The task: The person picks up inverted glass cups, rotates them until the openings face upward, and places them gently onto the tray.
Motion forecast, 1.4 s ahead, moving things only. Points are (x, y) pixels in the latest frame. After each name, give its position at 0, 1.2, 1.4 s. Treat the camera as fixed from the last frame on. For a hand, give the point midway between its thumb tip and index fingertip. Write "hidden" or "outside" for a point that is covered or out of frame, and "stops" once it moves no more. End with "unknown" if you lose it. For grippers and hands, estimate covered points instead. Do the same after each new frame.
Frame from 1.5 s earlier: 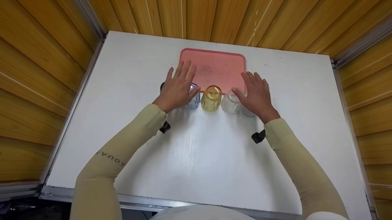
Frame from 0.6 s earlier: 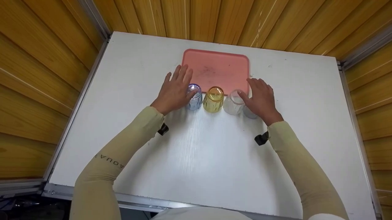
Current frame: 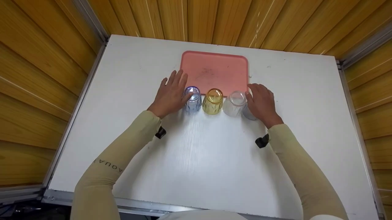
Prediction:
left hand: (193, 86) (184, 86) (182, 87)

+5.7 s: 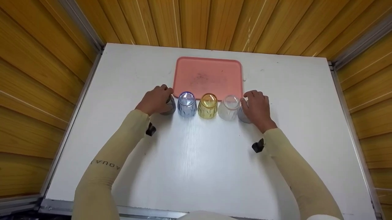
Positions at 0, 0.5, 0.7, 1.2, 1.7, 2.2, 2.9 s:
smoky gray glass cup: (167, 103) (165, 102) (165, 101) (166, 99) (166, 96) (167, 94) (169, 92)
left hand: (176, 102) (173, 101) (174, 101) (175, 100) (175, 98) (177, 95) (178, 93)
right hand: (246, 100) (246, 98) (246, 97) (244, 96) (242, 96) (240, 96) (237, 96)

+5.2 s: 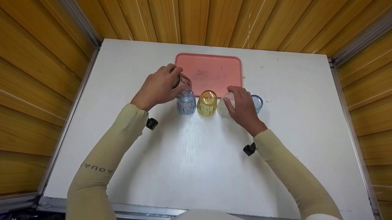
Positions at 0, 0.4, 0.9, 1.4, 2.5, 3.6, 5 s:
smoky gray glass cup: (180, 84) (185, 84) (189, 85) (193, 88) (201, 95) (207, 97) (211, 96)
left hand: (187, 82) (189, 82) (192, 80) (194, 81) (202, 84) (208, 84) (212, 92)
right hand: (229, 95) (228, 95) (226, 97) (223, 98) (219, 100) (216, 101) (223, 98)

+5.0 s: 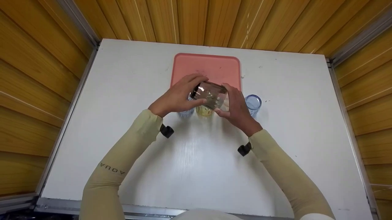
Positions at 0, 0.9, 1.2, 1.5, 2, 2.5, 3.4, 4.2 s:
smoky gray glass cup: (209, 95) (211, 96) (212, 96) (213, 97) (213, 97) (214, 96) (217, 96) (219, 99)
left hand: (211, 92) (214, 99) (216, 99) (217, 99) (218, 99) (217, 98) (219, 99) (223, 102)

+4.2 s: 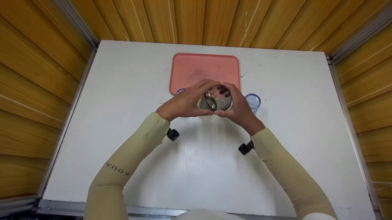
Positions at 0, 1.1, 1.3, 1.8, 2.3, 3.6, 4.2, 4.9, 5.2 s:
smoky gray glass cup: (217, 98) (218, 96) (218, 96) (216, 97) (214, 93) (198, 75) (193, 73) (188, 73) (186, 73)
left hand: (221, 101) (222, 96) (222, 97) (224, 100) (223, 96) (208, 79) (202, 75) (197, 75) (195, 74)
right hand: (219, 100) (220, 102) (221, 102) (220, 102) (223, 101) (233, 99) (242, 100) (247, 103) (248, 104)

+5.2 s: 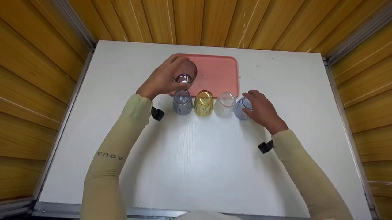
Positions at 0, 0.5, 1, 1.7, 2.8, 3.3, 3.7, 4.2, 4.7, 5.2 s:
left hand: (193, 75) (191, 74) (189, 73) (188, 74) (187, 77) stops

